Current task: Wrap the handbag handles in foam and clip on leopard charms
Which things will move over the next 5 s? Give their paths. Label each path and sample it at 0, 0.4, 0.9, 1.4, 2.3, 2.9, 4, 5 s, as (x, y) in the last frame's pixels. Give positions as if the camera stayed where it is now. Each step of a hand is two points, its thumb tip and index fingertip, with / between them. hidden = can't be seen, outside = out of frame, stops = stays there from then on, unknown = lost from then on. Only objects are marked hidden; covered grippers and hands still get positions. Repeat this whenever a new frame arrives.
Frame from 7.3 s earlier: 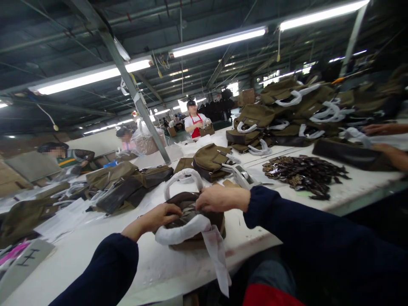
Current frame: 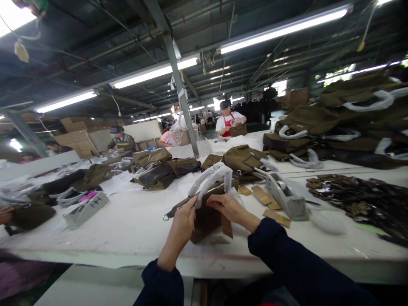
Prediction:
olive handbag with foam-wrapped handles: (204, 216) (203, 216) (203, 214) (202, 213) (203, 211) (199, 206) stops
brown paper hang tag: (226, 224) (216, 226) (213, 226) (212, 226) (210, 226) (195, 229) (190, 228) (195, 221)
left hand: (195, 207)/(199, 197) (190, 207)/(193, 204) (186, 203)/(188, 202) (183, 201)/(185, 198) (181, 200)/(183, 203) (190, 222)/(191, 224) (186, 214)/(183, 213) (190, 211)/(195, 211)
right hand: (210, 204)/(207, 208) (203, 202)/(198, 205) (201, 200)/(196, 202) (201, 199)/(197, 202) (201, 208)/(200, 210) (194, 221)/(190, 223) (194, 207)/(194, 211) (194, 209)/(194, 213)

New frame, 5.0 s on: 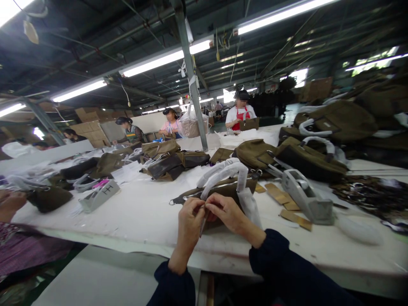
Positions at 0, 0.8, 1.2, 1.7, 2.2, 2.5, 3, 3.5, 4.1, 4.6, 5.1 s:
left hand: (203, 207)/(208, 208) (200, 205)/(202, 204) (200, 207)/(202, 206) (200, 207)/(202, 206) (200, 208)/(203, 207) (201, 207)/(203, 208) (200, 206)/(203, 208) (201, 206)/(204, 208) (204, 212)/(205, 217) (204, 209)/(206, 212) (206, 212)/(205, 216)

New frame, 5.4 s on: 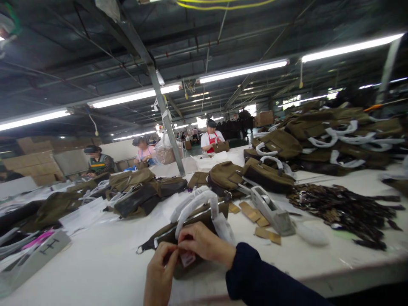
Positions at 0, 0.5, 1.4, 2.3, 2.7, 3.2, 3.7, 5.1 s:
olive handbag with foam-wrapped handles: (189, 239) (189, 239) (189, 239) (197, 249) (191, 263) (195, 262) (197, 263) (197, 266)
white foam strip: (214, 204) (214, 204) (214, 204) (191, 195) (193, 197) (185, 206) (184, 208) (188, 207)
left hand: (180, 250)/(180, 255) (177, 248)/(179, 250) (178, 252)/(181, 253) (196, 304)/(198, 295) (160, 287)/(156, 280) (164, 217)/(159, 210) (166, 210)/(169, 208) (170, 208)/(170, 206)
right hand: (181, 249)/(182, 252) (181, 244)/(181, 245) (185, 235)/(185, 232) (182, 209)/(192, 208) (191, 203)/(185, 195) (199, 203)/(190, 194) (191, 206)/(193, 207) (201, 203)/(203, 206)

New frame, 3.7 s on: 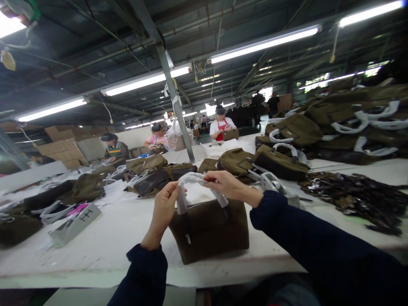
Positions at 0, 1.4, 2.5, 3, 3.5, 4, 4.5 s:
olive handbag with foam-wrapped handles: (210, 228) (211, 229) (214, 233) (214, 235) (208, 240) (218, 235) (210, 236)
white foam strip: (198, 185) (202, 185) (204, 179) (201, 177) (199, 177) (202, 183) (201, 183)
left hand: (182, 187)/(184, 186) (185, 184)/(185, 184) (194, 181)/(197, 176) (197, 176)/(196, 178) (204, 185)/(197, 175) (192, 201)/(195, 196) (190, 215)/(197, 205)
right hand: (204, 184)/(205, 186) (214, 181)/(215, 184) (203, 180)/(200, 180) (202, 181)/(205, 181) (202, 176)/(203, 174) (205, 191)/(207, 187) (206, 190)/(207, 184)

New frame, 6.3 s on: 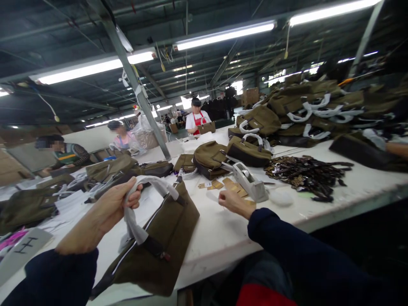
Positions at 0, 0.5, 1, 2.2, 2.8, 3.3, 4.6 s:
olive handbag with foam-wrapped handles: (156, 241) (154, 254) (148, 263) (151, 266) (154, 264) (159, 256) (157, 260)
white foam strip: (148, 182) (140, 189) (125, 199) (137, 193) (143, 191) (144, 190) (152, 185)
left hand: (139, 179)/(143, 189) (133, 187)/(140, 192) (127, 191)/(130, 197) (137, 184)/(133, 193) (147, 183)/(142, 190) (147, 183)/(140, 185) (148, 205)/(151, 188)
right hand: (221, 201)/(220, 204) (161, 205)/(161, 208) (140, 202)/(139, 198) (141, 184)/(155, 188) (149, 188)/(158, 190) (145, 182)/(156, 183) (158, 182)/(160, 197)

